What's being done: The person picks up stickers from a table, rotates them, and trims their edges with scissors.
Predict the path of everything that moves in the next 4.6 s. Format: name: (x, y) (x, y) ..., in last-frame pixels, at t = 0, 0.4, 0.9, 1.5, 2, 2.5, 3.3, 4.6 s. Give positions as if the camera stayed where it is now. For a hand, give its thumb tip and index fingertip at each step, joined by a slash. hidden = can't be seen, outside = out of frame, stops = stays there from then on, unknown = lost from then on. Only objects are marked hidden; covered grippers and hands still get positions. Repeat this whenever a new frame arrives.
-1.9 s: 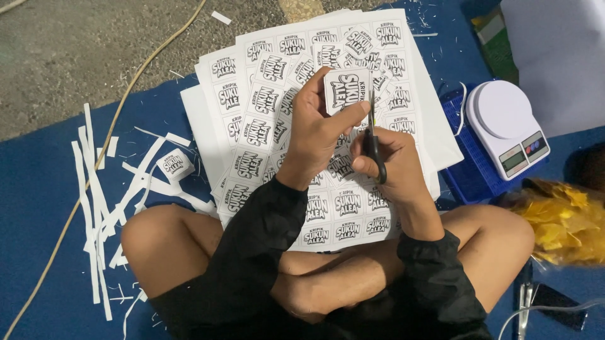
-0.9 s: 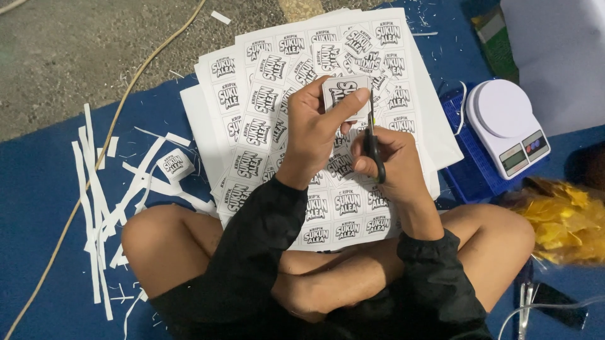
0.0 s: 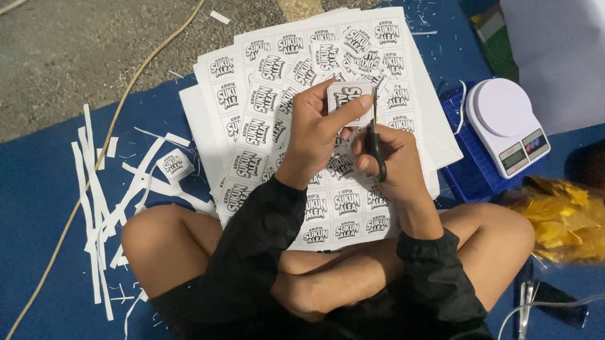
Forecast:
black-handled scissors: (372, 136) (380, 127) (403, 119) (403, 123) (401, 124) (376, 124) (367, 127) (370, 127)
square Sukun Alea sticker: hidden hidden hidden hidden (353, 135) (346, 60) (347, 70) (348, 85)
left hand: (372, 101)/(365, 104) (365, 94)/(358, 101) (317, 86)/(282, 39) (355, 187)/(337, 168) (358, 150)/(346, 119) (342, 57)/(336, 57) (360, 81)/(345, 85) (369, 90)/(351, 85)
right hand: (349, 161)/(354, 154) (355, 144)/(358, 145) (388, 123)/(371, 136) (384, 119)/(379, 118) (379, 125)/(378, 117) (354, 140)/(351, 125) (354, 151)/(346, 137) (352, 149)/(350, 140)

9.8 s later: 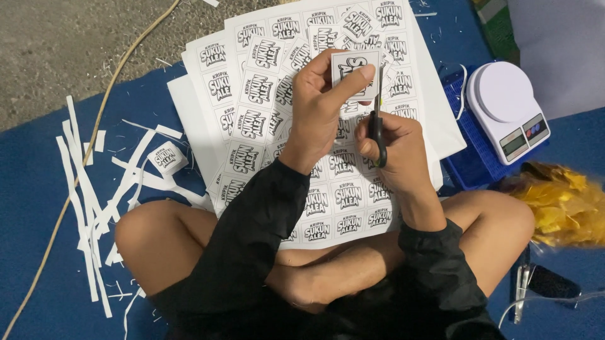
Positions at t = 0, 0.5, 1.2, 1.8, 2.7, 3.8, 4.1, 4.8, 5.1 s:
square Sukun Alea sticker: (355, 76) (357, 82) (360, 88) (361, 92) (349, 73) (342, 62) (339, 60) (348, 53) (353, 57)
left hand: (371, 70)/(363, 69) (374, 79)/(364, 71) (377, 84)/(365, 73) (379, 88)/(368, 76) (374, 75)/(357, 69) (367, 71)/(356, 78) (369, 74)/(350, 85) (365, 70)/(360, 83) (368, 76)/(354, 66)

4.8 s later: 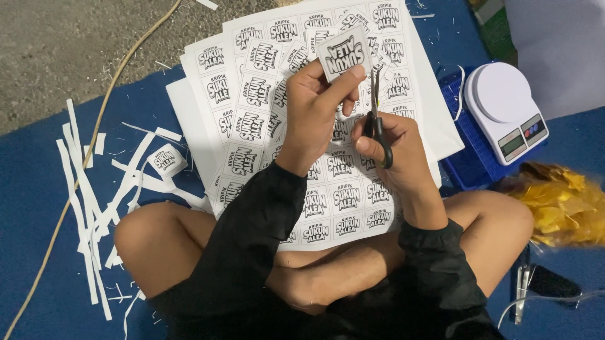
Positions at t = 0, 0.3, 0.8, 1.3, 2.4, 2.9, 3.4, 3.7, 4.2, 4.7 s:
square Sukun Alea sticker: (344, 55) (349, 59) (353, 64) (356, 65) (352, 78) (356, 84) (351, 84) (355, 90) (350, 75) (344, 75)
left hand: (361, 71)/(357, 84) (365, 78)/(351, 68) (367, 80)/(354, 64) (370, 82)/(359, 68) (370, 83)/(359, 76) (374, 86)/(364, 84) (370, 74)/(362, 82) (373, 81)/(368, 87) (366, 73)/(365, 72) (366, 74)/(350, 86)

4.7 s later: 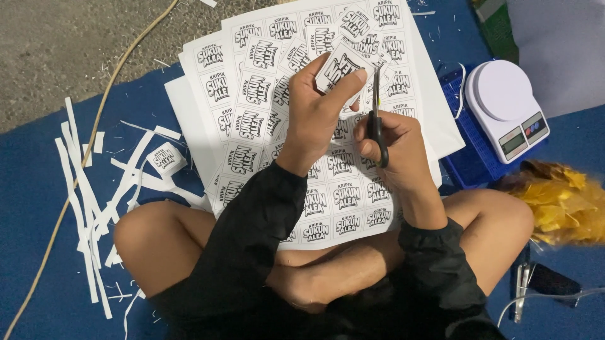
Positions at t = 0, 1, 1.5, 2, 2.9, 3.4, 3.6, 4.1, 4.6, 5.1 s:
black-handled scissors: (374, 120) (381, 112) (375, 113) (371, 116) (388, 109) (382, 109) (384, 109) (390, 107) (389, 109) (393, 112)
square Sukun Alea sticker: (344, 73) (334, 69) (339, 58) (347, 67) (343, 70) (343, 61) (343, 60) (349, 84) stops
left hand: (366, 72)/(350, 84) (357, 68)/(321, 44) (357, 64)/(336, 80) (361, 74)/(343, 73) (357, 77)/(348, 74) (358, 68)/(351, 63) (360, 70)/(353, 65) (299, 39)/(289, 21) (324, 152)/(310, 125) (330, 146)/(324, 122)
right hand: (361, 147)/(358, 140) (362, 136)/(353, 125) (353, 136)/(348, 115) (349, 139)/(346, 123) (373, 133)/(363, 127) (357, 123)/(354, 115) (359, 121)/(354, 115) (361, 113)/(357, 117) (361, 117)/(359, 111) (365, 120)/(363, 112)

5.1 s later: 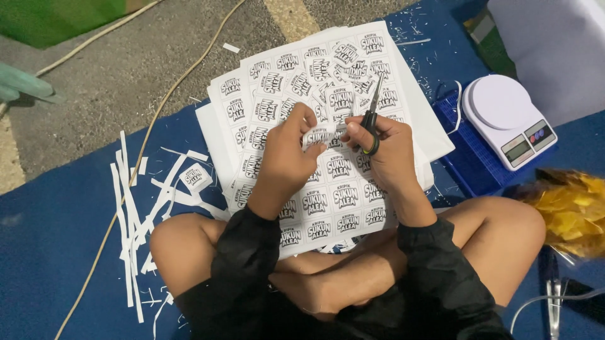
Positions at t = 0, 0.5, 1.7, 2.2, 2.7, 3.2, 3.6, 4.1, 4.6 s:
black-handled scissors: (371, 116) (366, 118) (354, 120) stops
square Sukun Alea sticker: (319, 136) (327, 79) (319, 76) (326, 75) (329, 76) (327, 77) (324, 76) (331, 79) (329, 82)
left hand: (321, 147)/(314, 127) (343, 75)/(334, 74) (333, 75)/(330, 81) (341, 81)/(325, 89) (342, 83)/(333, 83) (342, 82)/(325, 92) (339, 79)/(322, 92) (345, 83)/(340, 77) (344, 85)/(337, 85)
right hand: (347, 124)/(348, 119) (344, 126)/(342, 124) (336, 139)/(339, 136) (336, 141)/(339, 136) (337, 141)/(340, 136) (334, 139)/(342, 142) (333, 138)/(346, 145) (337, 138)/(343, 143) (338, 140)/(347, 145)

